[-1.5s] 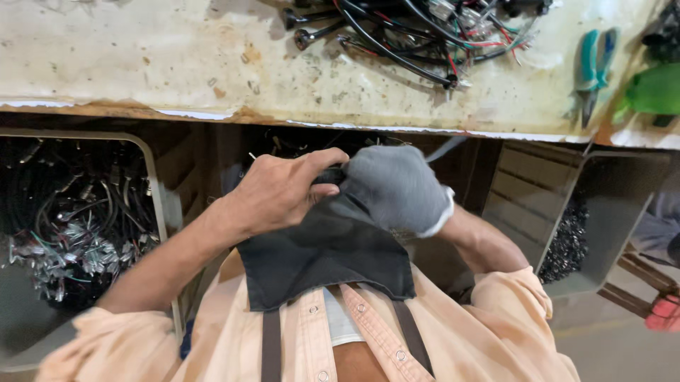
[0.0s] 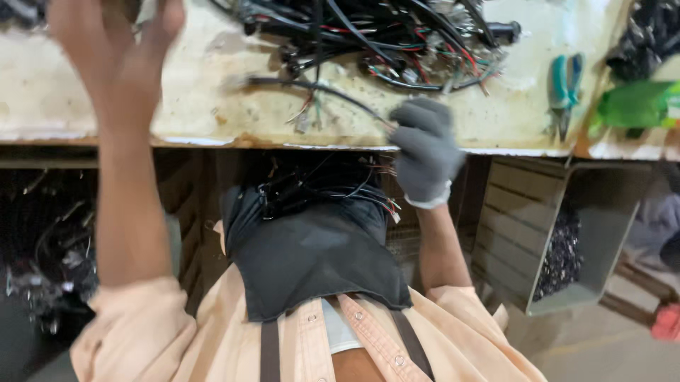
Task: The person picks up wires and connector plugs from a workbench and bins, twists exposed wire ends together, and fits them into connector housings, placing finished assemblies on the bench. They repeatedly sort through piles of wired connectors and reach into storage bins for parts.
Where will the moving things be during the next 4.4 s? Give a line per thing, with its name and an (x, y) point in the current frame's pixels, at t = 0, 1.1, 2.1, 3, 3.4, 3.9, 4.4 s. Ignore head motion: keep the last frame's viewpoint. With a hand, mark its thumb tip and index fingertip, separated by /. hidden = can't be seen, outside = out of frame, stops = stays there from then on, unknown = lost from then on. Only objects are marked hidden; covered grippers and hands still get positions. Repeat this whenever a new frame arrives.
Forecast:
black connector housing: (122, 13) (355, 159) (304, 191) (301, 193) (303, 188) hidden hidden
black sleeved cable: (324, 89) (302, 87) (296, 95) (301, 89) (295, 84) (336, 197) hidden
black sleeved cable: (318, 27) (318, 27) (318, 27) (318, 27) (318, 27) (318, 27) (351, 139)
left hand: (195, 49)/(157, 4) (365, 160)/(370, 116) (318, 195)/(312, 169) (317, 198)/(306, 173) (319, 196)/(310, 169) (305, 213)/(311, 192) outside/(480, 346)
right hand: (396, 130)/(394, 132) (383, 131)/(384, 119) (331, 182)/(336, 177) (325, 189)/(330, 175) (324, 188)/(337, 183) (373, 23)/(366, 17) (348, 41)/(320, 6)

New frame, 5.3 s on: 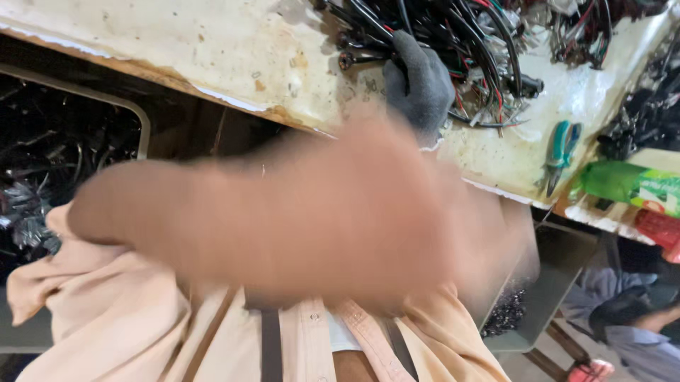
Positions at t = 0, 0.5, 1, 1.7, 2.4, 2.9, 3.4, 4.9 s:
black connector housing: hidden hidden hidden (320, 161) (332, 200) hidden hidden hidden
black sleeved cable: (405, 16) outside outside (346, 160) (414, 166) hidden hidden hidden
black sleeved cable: hidden hidden hidden hidden hidden hidden (458, 78) (448, 56)
black connector housing: hidden hidden hidden hidden hidden hidden outside (303, 157)
right hand: (394, 64)/(402, 37) (389, 57)/(397, 31) (400, 56)/(430, 14) (354, 169)/(350, 159) (352, 220)/(365, 213) unknown

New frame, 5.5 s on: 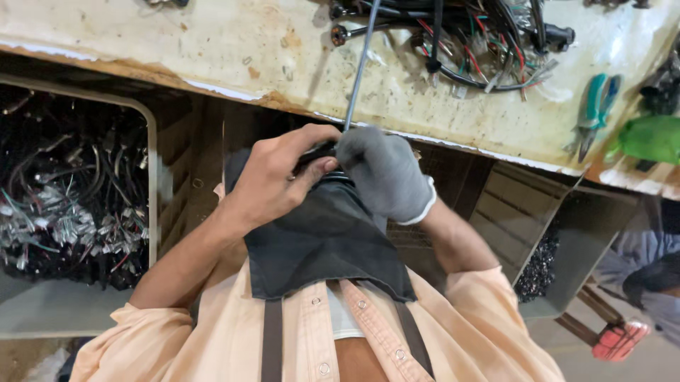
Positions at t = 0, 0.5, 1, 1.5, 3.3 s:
black connector housing: (319, 155) (325, 168) (338, 169) (331, 164) hidden
black sleeved cable: (362, 58) (362, 71) (433, 115) (442, 146) hidden
left hand: (332, 167)/(334, 139) (336, 177)/(337, 152) (340, 178)/(345, 148) (347, 174)/(349, 142) unknown
right hand: (348, 159)/(349, 152) (352, 171)/(350, 138) (344, 176)/(354, 159) (356, 168)/(361, 154) (651, 72)/(664, 60)

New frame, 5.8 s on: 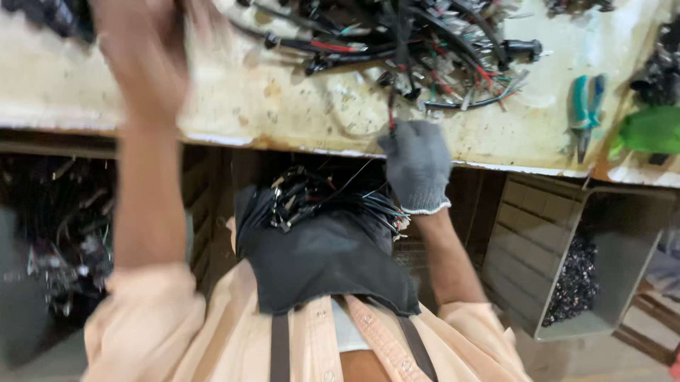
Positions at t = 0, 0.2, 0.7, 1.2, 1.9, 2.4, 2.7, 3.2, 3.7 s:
black connector housing: hidden (322, 153) (317, 180) (323, 184) hidden hidden hidden hidden hidden
black sleeved cable: (397, 69) (369, 60) (319, 109) (293, 104) (360, 127) hidden hidden hidden hidden
black connector housing: hidden hidden hidden hidden hidden hidden hidden (313, 171) (318, 192)
black sleeved cable: hidden hidden hidden hidden hidden hidden hidden (356, 176) (413, 142)
right hand: (386, 140)/(395, 127) (382, 132)/(389, 126) (335, 182)/(343, 173) (345, 187)/(345, 173) (376, 144)/(363, 132) unknown

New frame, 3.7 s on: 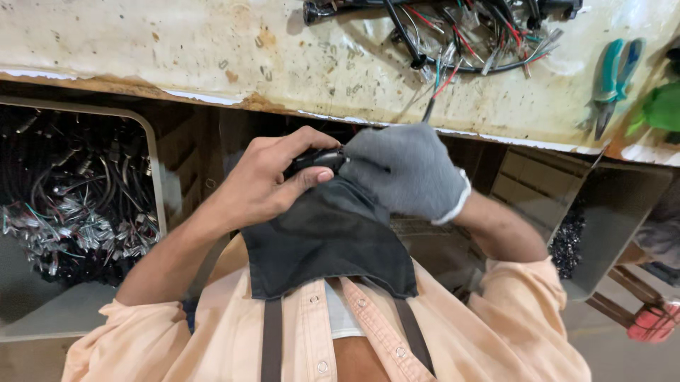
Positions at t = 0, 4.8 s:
left hand: (327, 176)/(331, 147) outside
right hand: (345, 171)/(348, 158) (405, 98)/(393, 108)

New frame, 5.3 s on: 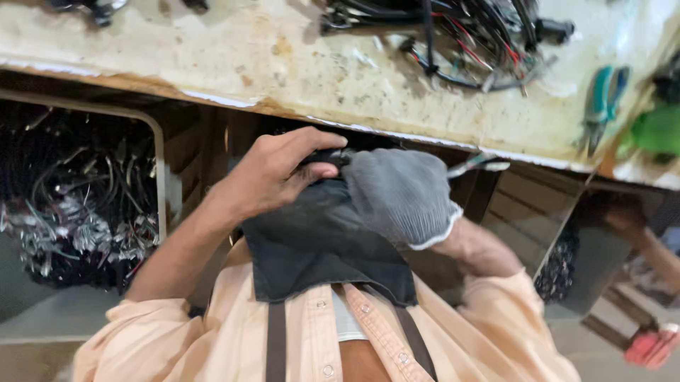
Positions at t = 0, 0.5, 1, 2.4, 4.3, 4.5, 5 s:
black connector housing: (327, 158) (336, 212) hidden hidden hidden hidden hidden
black sleeved cable: (462, 84) (462, 84) (430, 85) (451, 156) hidden hidden hidden
black connector housing: hidden hidden hidden hidden outside (310, 117) (321, 148)
left hand: (333, 171)/(339, 141) (335, 229)/(349, 201) (215, 62)/(203, 23) (335, 172)/(337, 148) outside (313, 136)/(316, 109) (327, 165)/(331, 128)
right hand: (352, 178)/(365, 180) (352, 225)/(349, 214) (450, 36)/(468, 27) (347, 169)/(352, 154) (364, 72)/(382, 41) (391, 53)/(402, 30) (351, 152)/(352, 128)

